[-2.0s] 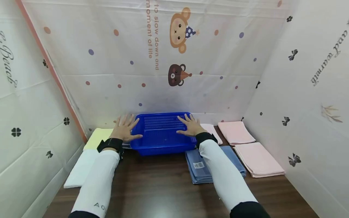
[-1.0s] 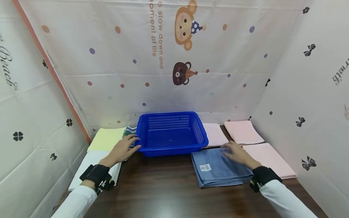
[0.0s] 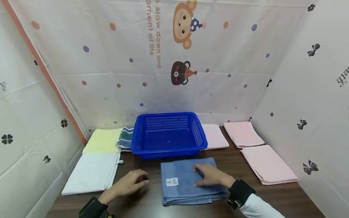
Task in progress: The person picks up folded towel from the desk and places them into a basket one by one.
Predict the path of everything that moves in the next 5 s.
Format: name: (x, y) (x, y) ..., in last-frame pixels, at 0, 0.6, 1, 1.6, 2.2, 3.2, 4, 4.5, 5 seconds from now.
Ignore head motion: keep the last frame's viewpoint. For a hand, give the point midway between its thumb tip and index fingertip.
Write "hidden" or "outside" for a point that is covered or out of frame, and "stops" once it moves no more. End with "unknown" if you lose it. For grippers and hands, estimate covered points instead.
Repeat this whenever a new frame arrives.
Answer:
folded blue towel: (191, 180) (177, 180) (175, 182) (169, 184) (164, 162) (167, 130) (168, 137) stops
left hand: (150, 181) (150, 179) (149, 179) (143, 182) (134, 158) (146, 125) (147, 133) unknown
right hand: (196, 181) (203, 170) (198, 176) (189, 175) (195, 151) (186, 125) (183, 135) (183, 139) (187, 131)

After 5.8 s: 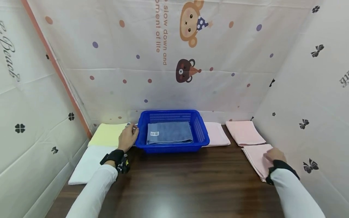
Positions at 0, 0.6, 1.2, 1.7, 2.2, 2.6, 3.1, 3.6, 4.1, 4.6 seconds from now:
folded pink towel: (267, 166) (265, 168) (249, 174) (216, 178) (179, 179) (174, 179) (175, 179) (174, 180) (175, 179) (176, 173)
left hand: (137, 129) (137, 129) (133, 133) (142, 162) (163, 176) (161, 177) (158, 180) (157, 179) (158, 180) (162, 171)

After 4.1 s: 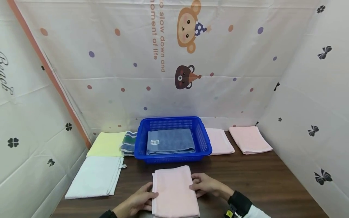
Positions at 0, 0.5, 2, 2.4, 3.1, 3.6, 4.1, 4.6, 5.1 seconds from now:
folded pink towel: (175, 191) (176, 185) (184, 137) (183, 138) (184, 141) stops
folded pale pink towel: (220, 141) (220, 141) (220, 141) (220, 141) (220, 141) (217, 143) (221, 170) (216, 186) (180, 191)
left hand: (158, 192) (161, 183) (175, 140) (171, 140) (132, 137) (135, 146) (133, 160) (145, 193) (155, 200)
right hand: (189, 186) (192, 176) (196, 128) (194, 127) (218, 137) (217, 155) (226, 183) (218, 207) (187, 214)

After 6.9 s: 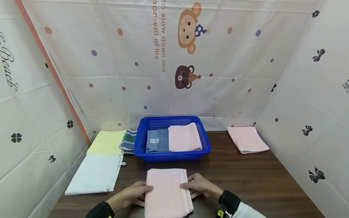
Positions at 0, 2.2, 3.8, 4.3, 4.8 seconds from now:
folded pale pink towel: (167, 193) (162, 140) stops
folded pink towel: (248, 139) (248, 139) (245, 147) (245, 154) (245, 161)
left hand: (153, 192) (150, 138) (135, 145) stops
right hand: (183, 188) (183, 138) (244, 157) (254, 156) (255, 164)

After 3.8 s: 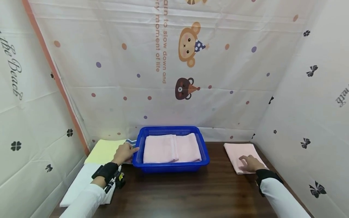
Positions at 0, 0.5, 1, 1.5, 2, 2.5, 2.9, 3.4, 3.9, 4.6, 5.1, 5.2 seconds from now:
folded pink towel: (244, 157) (244, 165) (244, 172) (248, 183) (250, 196) (237, 199) (220, 200) (188, 198) (167, 196) (170, 196) (172, 197) (172, 197)
left hand: (135, 153) (134, 153) (134, 155) (134, 154) (134, 154) (128, 175) (132, 186) (136, 189) (143, 190) (152, 190) (156, 196) (157, 197)
right hand: (243, 168) (253, 167) (253, 175) (258, 183) (260, 195) (244, 195) (226, 195) (196, 192) (175, 190) (185, 190) stops

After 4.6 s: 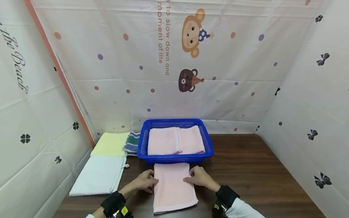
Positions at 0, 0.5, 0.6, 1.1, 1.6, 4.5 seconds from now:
folded pink towel: (174, 187) (176, 188) (176, 188) (176, 188) (176, 190) (188, 138)
left hand: (157, 181) (161, 188) (161, 188) (162, 186) (163, 189) (99, 164)
right hand: (189, 182) (191, 181) (191, 181) (193, 183) (190, 185) (213, 160)

